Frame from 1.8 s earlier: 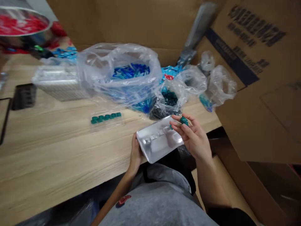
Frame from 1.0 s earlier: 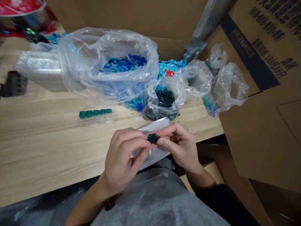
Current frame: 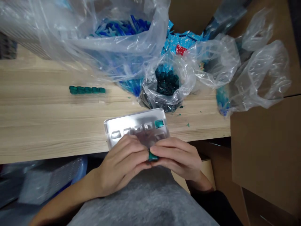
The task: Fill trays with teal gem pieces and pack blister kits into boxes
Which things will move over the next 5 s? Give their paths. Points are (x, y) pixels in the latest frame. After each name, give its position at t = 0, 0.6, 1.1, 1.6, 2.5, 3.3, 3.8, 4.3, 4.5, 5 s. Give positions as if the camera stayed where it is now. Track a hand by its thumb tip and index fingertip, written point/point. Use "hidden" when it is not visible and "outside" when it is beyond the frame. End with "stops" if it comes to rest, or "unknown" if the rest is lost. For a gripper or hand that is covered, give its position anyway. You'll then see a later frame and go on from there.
teal square gem: (152, 155) (150, 137) (149, 125) stops
teal square gem: hidden hidden hidden (175, 83) (132, 99) (138, 129) (136, 130) (138, 128) stops
teal square gem: hidden hidden hidden hidden (148, 105) (165, 110) (173, 112) (161, 116) (148, 124) (110, 125)
left hand: (147, 163)/(153, 158) (128, 138)/(132, 133) (128, 134)/(131, 131) (116, 125)/(123, 120) (128, 108)/(130, 93) (143, 136)/(140, 128) (139, 135)/(137, 127) (140, 136)/(143, 116) (139, 133)/(149, 116) (108, 132)/(112, 117)
right hand: (156, 163)/(148, 149) (147, 130)/(141, 127) (164, 93)/(158, 84) (172, 76)/(172, 75) (132, 108)/(123, 85) (172, 112)/(169, 100) (170, 114)/(169, 97) (158, 123)/(153, 102) (145, 136)/(141, 97) (157, 106)/(156, 79)

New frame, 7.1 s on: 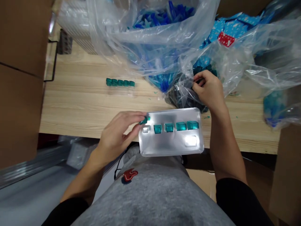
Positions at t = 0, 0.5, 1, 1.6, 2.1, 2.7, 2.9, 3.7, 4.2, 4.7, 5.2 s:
clear plastic blister tray: (171, 132) (171, 132) (171, 132) (171, 132) (170, 132) (170, 132) (170, 133) (113, 115) (120, 88) (121, 91) (121, 88)
teal square gem: (193, 125) (193, 125) (193, 125) (193, 125) (193, 125) (192, 126) (193, 126) (137, 90) (132, 82) (133, 86) (133, 83)
teal square gem: (181, 126) (181, 126) (181, 126) (181, 126) (181, 126) (180, 127) (181, 127) (118, 97) (125, 82) (127, 85) (127, 82)
teal square gem: (169, 127) (169, 127) (169, 127) (169, 127) (169, 127) (168, 128) (168, 128) (102, 102) (119, 82) stops
teal square gem: (158, 129) (158, 129) (158, 129) (158, 129) (158, 129) (158, 130) (158, 130) (85, 107) (112, 82) (114, 83) (114, 81)
teal square gem: (145, 119) (148, 130) (146, 129) (145, 130) (145, 130) (146, 130) (146, 131) (74, 112) (106, 84) (108, 82) (108, 80)
left hand: (139, 126)/(145, 121) (146, 134)/(148, 129) (142, 136)/(148, 136) (157, 161)/(161, 155) unknown
right hand: (193, 85)/(191, 82) (193, 85)/(191, 81) (193, 85)/(190, 82) (191, 81)/(189, 80) (211, 97)/(205, 92) (183, 166)/(200, 114) (179, 163)/(203, 114) (210, 139)/(224, 106) (189, 84)/(190, 76) (196, 80)/(192, 67) (189, 88)/(187, 70)

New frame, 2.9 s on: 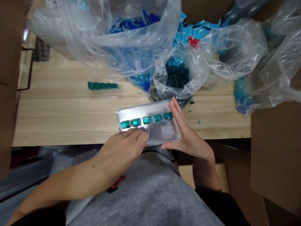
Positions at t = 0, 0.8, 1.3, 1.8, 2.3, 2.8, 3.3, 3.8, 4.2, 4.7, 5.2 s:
clear plastic blister tray: (149, 124) (77, 106) (100, 90) (103, 92) (102, 89) (116, 90) (115, 90) (112, 89) stops
teal square gem: (168, 116) (108, 84) (114, 83) (117, 88) (116, 84) (129, 87) (127, 87) hidden hidden hidden hidden
teal square gem: (158, 117) (87, 90) (106, 83) (109, 86) (108, 83) (121, 86) (120, 86) (116, 82) stops
teal square gem: (147, 120) (70, 97) (100, 84) (102, 85) (101, 83) (116, 86) (114, 85) (110, 83) stops
teal square gem: (136, 122) (54, 103) (94, 85) (96, 85) (96, 83) (111, 87) (109, 86) stops
teal square gem: (125, 124) (41, 108) (87, 86) (89, 84) (89, 82) (106, 86) (103, 86) stops
handful of teal gems: hidden hidden hidden hidden hidden hidden hidden (177, 72) (187, 72) (182, 71) (180, 67)
left hand: (147, 141)/(145, 145) (74, 130)/(72, 118) (100, 95)/(106, 94) (99, 100)/(103, 98) (107, 95)/(104, 90) (114, 86)/(106, 80) (106, 86)/(103, 82) (163, 92)/(168, 84) (160, 86)/(161, 83) (171, 69)/(177, 56) (162, 70)/(162, 59)
right hand: (159, 151)/(171, 101) (178, 122)/(184, 91) (166, 80)/(166, 73) (172, 76)/(168, 65) (167, 84)/(163, 68) (169, 83)/(166, 79) (164, 90)/(163, 72) (171, 81)/(173, 73) (182, 72)/(187, 62) (175, 72)/(180, 61) (179, 44)/(181, 62)

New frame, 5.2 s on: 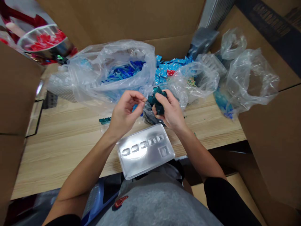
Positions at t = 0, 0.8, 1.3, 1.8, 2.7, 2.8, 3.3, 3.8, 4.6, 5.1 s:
handful of teal gems: (158, 102) (156, 101) (163, 103) (169, 108) (150, 144) (151, 142) (166, 124) (155, 129) (167, 133) hidden
teal square gem: hidden (147, 93) (129, 82) (133, 112) (129, 137) (132, 135) (120, 154) (124, 152) stops
teal square gem: hidden hidden hidden hidden hidden hidden hidden hidden (143, 139) (116, 144)
left hand: (145, 105)/(144, 100) (145, 96)/(143, 91) (129, 79)/(124, 84) (127, 114)/(131, 108) (129, 139)/(129, 129) (130, 139)/(132, 131) (119, 160)/(119, 153) (125, 155)/(127, 148) (139, 141)/(134, 141) (117, 148)/(114, 140)
right hand: (152, 91)/(158, 98) (151, 93)/(155, 95) (159, 97)/(163, 96) (155, 103)/(157, 105) (136, 141)/(129, 134) (137, 139)/(128, 133) (155, 122)/(155, 120) (145, 127)/(141, 121) (167, 122)/(167, 125) (158, 169)/(158, 167)

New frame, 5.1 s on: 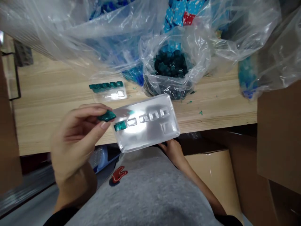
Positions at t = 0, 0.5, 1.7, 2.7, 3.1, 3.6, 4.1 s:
handful of teal gems: hidden hidden (194, 117) (171, 129) (167, 131) (153, 132) (152, 129)
teal square gem: (108, 116) (113, 125) (132, 122) stops
teal square gem: hidden hidden (177, 106) (142, 132) (146, 124) (139, 120) (140, 119)
left hand: (109, 121)/(104, 110) (115, 128)/(110, 120) (131, 122)/(132, 121) (137, 136)/(136, 133) (139, 127)/(146, 117) (136, 119)/(139, 112) (120, 119)/(125, 112)
right hand: (158, 144)/(159, 142) (156, 144)/(154, 142) (178, 111)/(178, 105) (145, 129)/(147, 131) (154, 126)/(151, 126) (145, 123)/(138, 116) (150, 118)/(143, 120)

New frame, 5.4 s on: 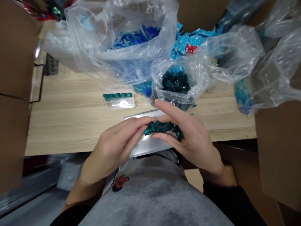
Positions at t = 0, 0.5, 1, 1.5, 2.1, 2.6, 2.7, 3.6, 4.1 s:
handful of teal gems: (168, 129) (179, 128) (173, 118) (208, 104) (156, 138) (178, 126) (183, 121) (189, 118) (190, 124)
teal square gem: (150, 129) (155, 132) (151, 122) (127, 138) (132, 140) (159, 126) (166, 118) (161, 124) (161, 124)
teal square gem: hidden hidden hidden hidden hidden hidden hidden (179, 115) (175, 123)
left hand: (146, 131)/(160, 123) (146, 131)/(153, 128) (144, 126)/(151, 122) (128, 133)/(119, 124) (136, 135)/(130, 132) (133, 129)/(138, 126) (133, 138)/(139, 137) (148, 149)/(147, 153) (149, 151)/(149, 153)
right hand: (151, 136)/(144, 108) (160, 128)/(157, 122) (162, 109)/(164, 110) (203, 91)/(207, 96) (138, 141)/(127, 134) (160, 130)/(156, 123) (166, 124)/(163, 118) (178, 122)/(177, 110) (177, 125)/(172, 117)

